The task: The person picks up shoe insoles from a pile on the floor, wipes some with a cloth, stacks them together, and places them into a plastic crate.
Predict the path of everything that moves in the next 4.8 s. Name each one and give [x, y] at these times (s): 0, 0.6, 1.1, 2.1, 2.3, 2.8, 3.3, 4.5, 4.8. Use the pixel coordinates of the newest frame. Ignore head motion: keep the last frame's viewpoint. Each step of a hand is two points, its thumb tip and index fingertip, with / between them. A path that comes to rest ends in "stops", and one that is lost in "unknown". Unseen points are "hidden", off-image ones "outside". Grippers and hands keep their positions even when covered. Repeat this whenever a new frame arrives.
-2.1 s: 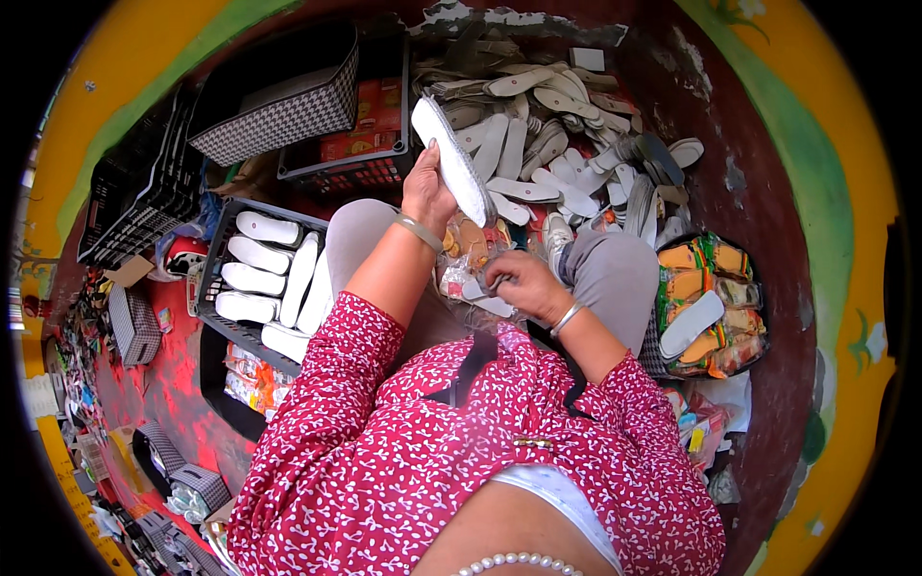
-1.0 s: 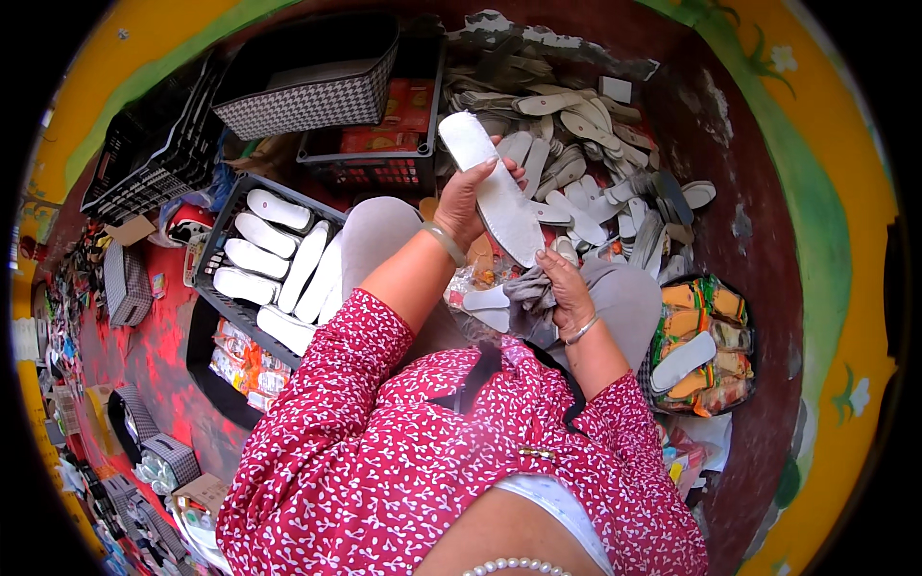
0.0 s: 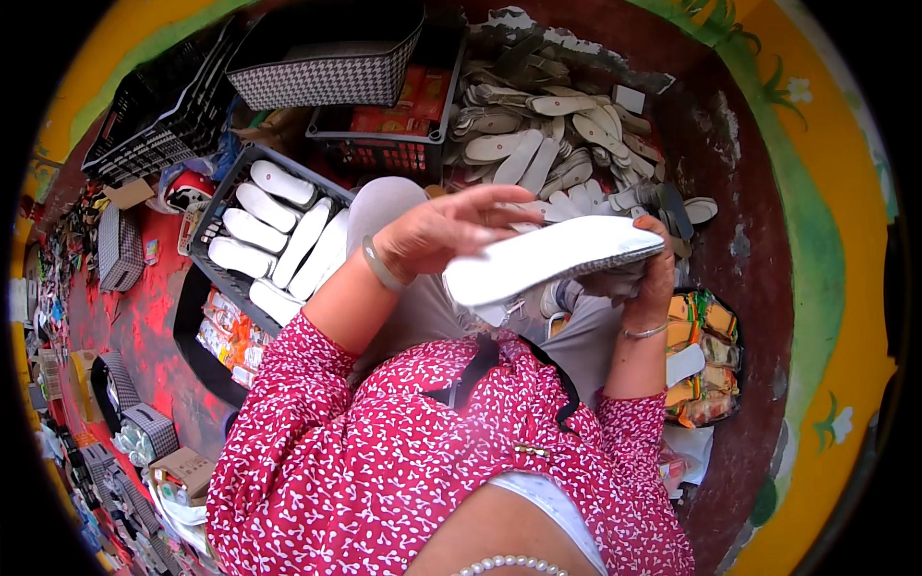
stack of white insoles: [555, 259] [474, 243] [241, 215] [254, 219] stops
grey wiping cloth: [612, 282] [566, 242] [568, 287] [562, 305] [563, 305] [563, 306] [560, 306] [565, 319] [564, 320]
left hand: [491, 232]/[530, 207] [450, 252]/[478, 248] [271, 219]/[271, 218] [277, 233]/[276, 233] [277, 232]/[277, 232] [278, 232]/[272, 235] [281, 213]/[260, 199] [268, 215]/[248, 214] [276, 211]/[248, 215]
right hand: [656, 242]/[637, 220] [587, 187]/[579, 156] [588, 223]/[574, 217] [574, 260]/[563, 257] [576, 260]/[564, 259] [576, 261]/[562, 262] [571, 267]/[559, 267] [568, 278]/[557, 283] [567, 281]/[557, 287]

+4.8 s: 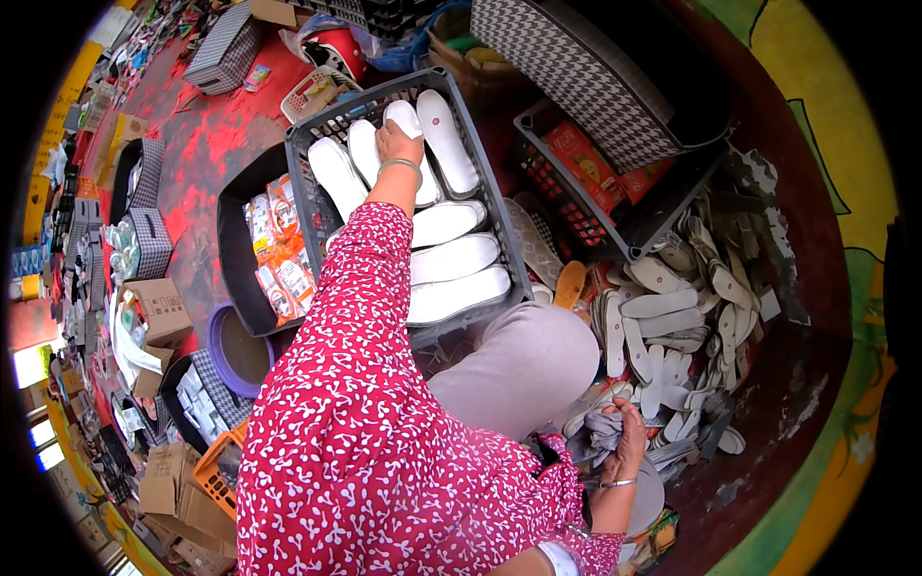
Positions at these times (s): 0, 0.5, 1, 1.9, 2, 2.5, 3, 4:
grey wiping cloth: [604, 429] [604, 431] [603, 435] [598, 433] [594, 432] [599, 433] [602, 434] [636, 464]
left hand: [421, 137]/[390, 119] [425, 146]/[412, 123] [423, 152]/[414, 126] [451, 144]/[451, 120] [450, 145]/[450, 121] [463, 176]/[454, 137] [459, 176]/[451, 131] [477, 492]/[491, 485]
right hand: [628, 404]/[617, 401] [628, 407]/[618, 402] [628, 409]/[619, 405] [621, 409]/[611, 405] [621, 407]/[610, 404] [620, 411]/[612, 405] [628, 413]/[618, 406] [671, 451]/[664, 438]

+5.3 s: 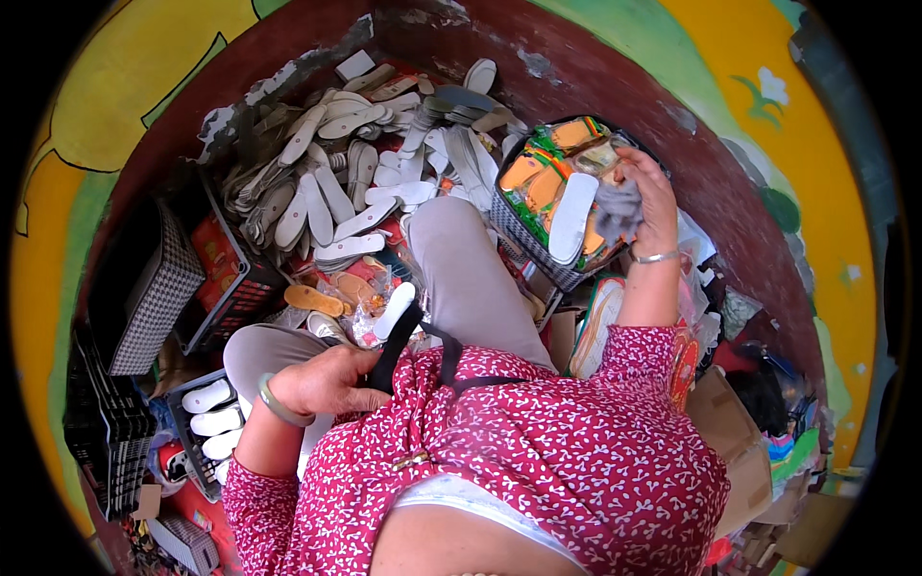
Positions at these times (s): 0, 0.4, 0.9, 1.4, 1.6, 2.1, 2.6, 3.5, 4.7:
grey wiping cloth: [617, 207] [586, 269] [567, 247] [613, 250] [610, 253] [582, 255] [464, 229] [377, 243] [365, 269]
stack of white and grey insoles: [573, 217] [573, 217] [560, 213] [601, 200] [592, 201] [561, 220] [314, 223] [287, 314] [315, 320]
left hand: [391, 406]/[389, 387] [389, 374]/[375, 376] [356, 360]/[346, 370] [339, 337]/[342, 355] [342, 335]/[345, 352] [347, 333]/[347, 347] [291, 267]/[322, 249] [314, 290]/[334, 262] [328, 273]/[352, 272]
right hand: [627, 168]/[617, 161] [580, 233]/[578, 237] [564, 224]/[577, 218] [614, 210]/[613, 208] [610, 216]/[610, 212] [578, 230]/[579, 231] [434, 192]/[416, 173] [341, 189]/[327, 190] [325, 236]/[317, 235]

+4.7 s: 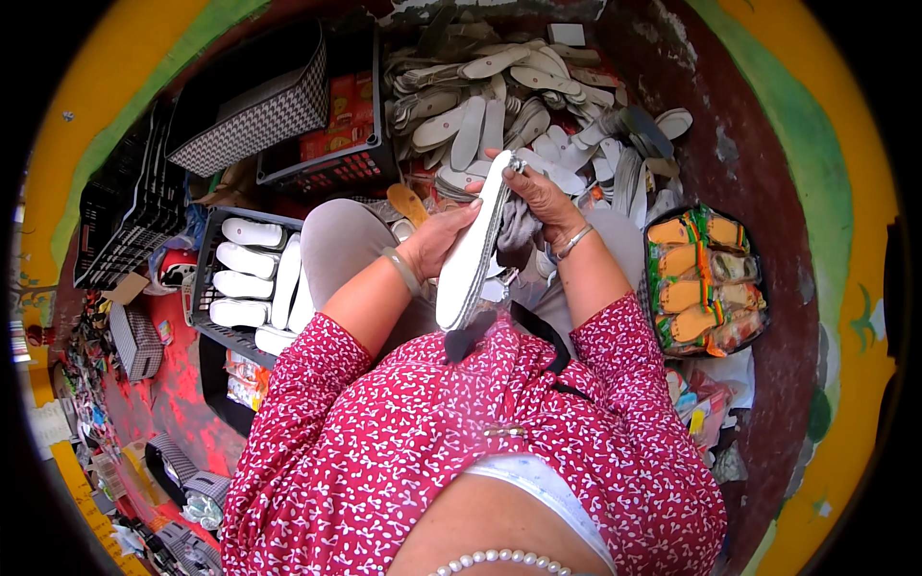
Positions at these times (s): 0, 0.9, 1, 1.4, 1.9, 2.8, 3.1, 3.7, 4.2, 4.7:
grey wiping cloth: [517, 223] [485, 257] [481, 258] [485, 257] [530, 156] [477, 230] [466, 246] [529, 194] [525, 179] [523, 170]
stack of white and grey insoles: [477, 242] [422, 163] [422, 164] [421, 169] [460, 205] [436, 186] [424, 179] [450, 190] [475, 235] [471, 225]
left hand: [475, 201]/[496, 215] [420, 165]/[423, 158] [419, 168]/[421, 163] [398, 151]/[407, 144] [451, 174]/[468, 168] [424, 163]/[434, 158] [404, 160]/[418, 156] [441, 162]/[454, 153] [486, 212]/[501, 199] [476, 197]/[492, 186]
right hand: [508, 168]/[488, 160] [462, 210]/[460, 206] [462, 211]/[466, 204] [465, 210]/[455, 210] [554, 149]/[554, 124] [480, 240]/[467, 229] [471, 269]/[463, 260] [539, 173]/[534, 161] [537, 174]/[540, 161] [530, 172]/[529, 152]

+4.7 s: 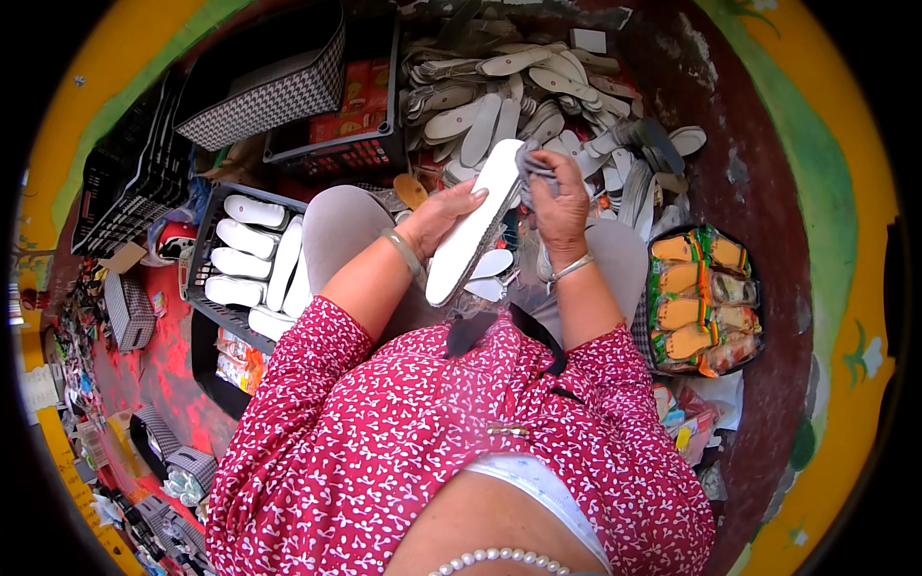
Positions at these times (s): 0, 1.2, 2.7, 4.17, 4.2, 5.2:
grey wiping cloth: [534, 173] [495, 260] [488, 218] [528, 247] [528, 247] [539, 227]
stack of white and grey insoles: [477, 223] [441, 158] [460, 202] [468, 183] [472, 183] [501, 186]
left hand: [485, 196]/[502, 187] [398, 138]/[439, 126] [451, 159]/[463, 166] [465, 161]/[467, 157] [469, 166]/[471, 161] [476, 177]/[475, 162]
right hand: [542, 175]/[543, 156] [487, 212]/[468, 207] [491, 223]/[482, 208] [521, 207]/[514, 187] [520, 207]/[515, 183] [531, 190]/[532, 176]

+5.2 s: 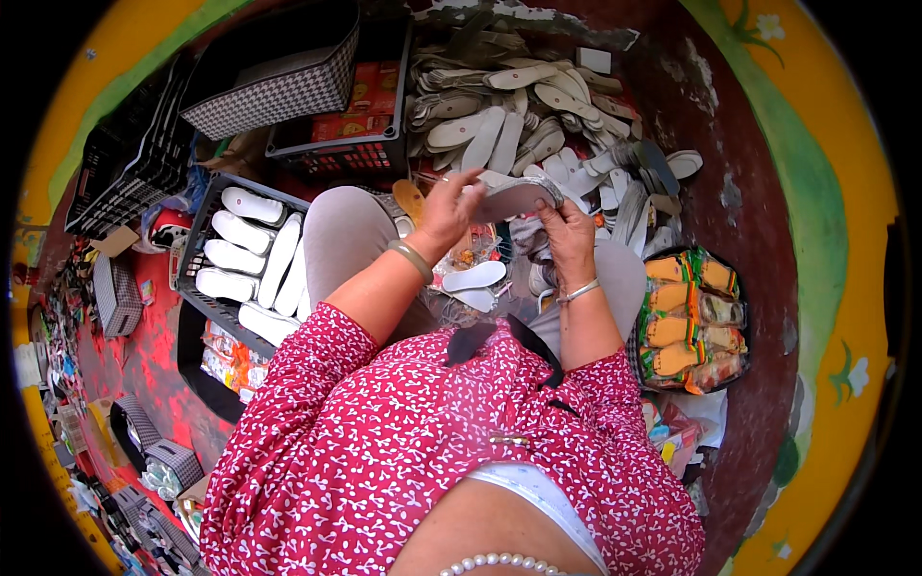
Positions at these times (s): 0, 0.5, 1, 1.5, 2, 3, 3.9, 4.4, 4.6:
grey wiping cloth: [539, 242] [503, 272] [546, 236] [548, 241] [557, 248] [577, 197] [480, 230] [476, 238] [476, 251]
stack of white and grey insoles: [504, 199] [464, 186] [501, 217] [499, 232] [501, 247] [492, 240] [448, 187] [437, 181] [434, 178]
left hand: [480, 188]/[480, 174] [464, 171]/[479, 158] [496, 230]/[507, 201] [496, 244]/[509, 220] [493, 213]/[518, 240] [502, 217]/[514, 218] [440, 161]/[451, 163] [421, 157]/[434, 158] [415, 156]/[428, 156]
right hand: [534, 205]/[535, 191] [493, 251]/[474, 224] [559, 199]/[552, 181] [553, 207]/[552, 187] [573, 211]/[569, 191] [610, 185]/[602, 169] [492, 248]/[474, 233] [483, 270]/[466, 263] [476, 282]/[460, 275]

